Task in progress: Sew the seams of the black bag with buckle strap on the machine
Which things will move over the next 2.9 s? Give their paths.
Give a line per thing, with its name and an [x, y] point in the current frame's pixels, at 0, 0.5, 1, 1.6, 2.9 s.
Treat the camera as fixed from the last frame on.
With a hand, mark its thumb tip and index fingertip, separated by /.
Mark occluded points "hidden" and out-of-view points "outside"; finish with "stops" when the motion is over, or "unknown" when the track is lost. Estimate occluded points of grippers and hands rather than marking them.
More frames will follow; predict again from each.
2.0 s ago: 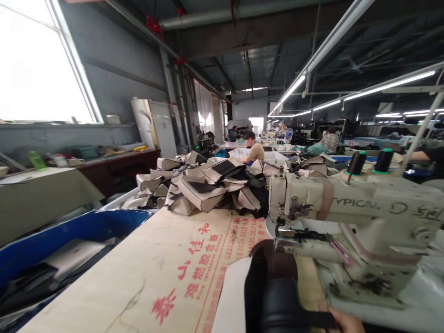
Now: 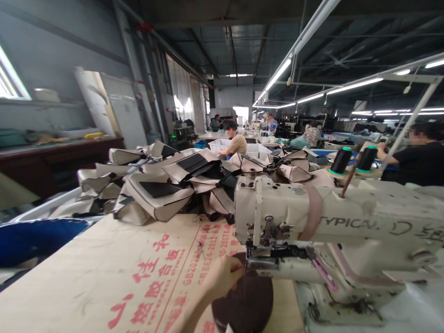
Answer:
left hand: [242, 268]/[240, 280] [227, 271]/[227, 255] unknown

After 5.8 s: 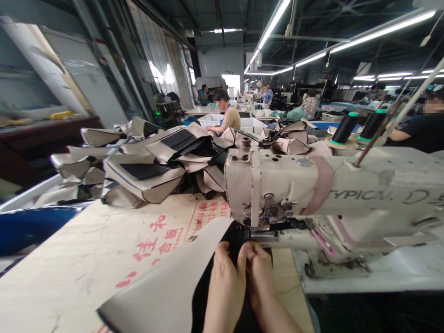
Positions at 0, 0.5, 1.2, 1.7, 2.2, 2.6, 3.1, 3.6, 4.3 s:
black and beige bag with buckle strap: [194, 289] [195, 284] [193, 275] [195, 273] [202, 270] [200, 268] [202, 267] [202, 270] [204, 263]
left hand: [245, 256]/[233, 247] [244, 231]/[239, 233] [242, 229]/[239, 232] [242, 228]/[239, 232] [241, 227]/[237, 230] [240, 227]/[237, 230] [241, 227]/[238, 227] [242, 227]/[238, 229] [239, 221]/[238, 222]
right hand: [245, 244]/[242, 250] [243, 243]/[240, 246] [246, 238]/[241, 244] [247, 237]/[243, 247] [323, 252]/[319, 245] [393, 259]/[396, 238] [388, 253]/[396, 235] [381, 271]/[386, 252] [391, 259]/[396, 238]

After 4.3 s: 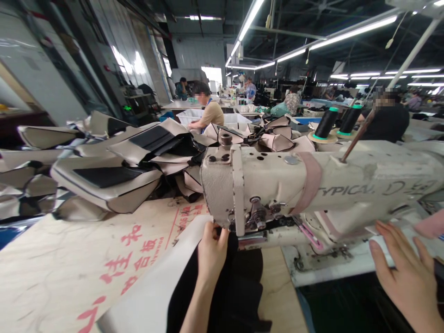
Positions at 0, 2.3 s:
black and beige bag with buckle strap: [186, 281] [170, 324]
left hand: [225, 227]/[224, 228] outside/[180, 311]
right hand: [373, 249]/[377, 228] [213, 278]/[224, 240]

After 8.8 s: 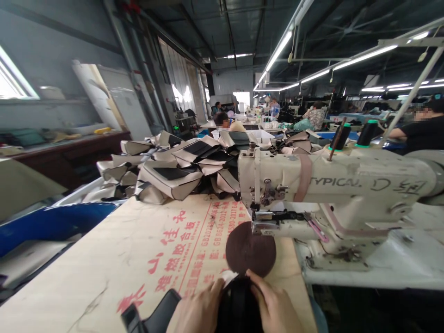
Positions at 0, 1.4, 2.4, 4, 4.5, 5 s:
black and beige bag with buckle strap: [234, 309] [240, 276] [244, 286] [240, 307] [238, 303] [235, 298]
left hand: [213, 298]/[226, 286] [246, 260]/[248, 259] [229, 276]/[237, 250] [243, 286]/[238, 300] [226, 293]/[227, 277] unknown
right hand: [256, 288]/[246, 270] [249, 258]/[249, 263] [259, 262]/[246, 254] unknown

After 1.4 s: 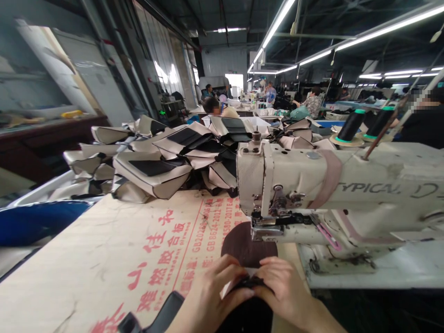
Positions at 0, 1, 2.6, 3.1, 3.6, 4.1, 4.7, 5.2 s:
black and beige bag with buckle strap: [243, 313] [247, 319] outside outside outside [235, 318] [236, 315] [231, 321]
left hand: [250, 291]/[251, 285] [226, 304]/[235, 267] [246, 324]/outside outside/[225, 307] unknown
right hand: [253, 287]/[253, 289] [264, 286]/[248, 276] unknown

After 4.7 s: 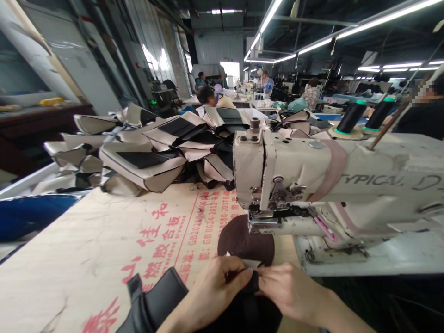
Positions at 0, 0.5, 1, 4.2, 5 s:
black and beige bag with buckle strap: [232, 310] [227, 316] [227, 323] [185, 226] [193, 224]
left hand: [251, 269]/[240, 292] [244, 263]/[236, 281] [231, 288]/[246, 271] [241, 238]/[237, 238] [239, 217]/[241, 228]
right hand: [258, 294]/[255, 295] [252, 283]/[246, 281] [255, 274]/[250, 277] [253, 224]/[242, 230] [251, 224]/[241, 226]

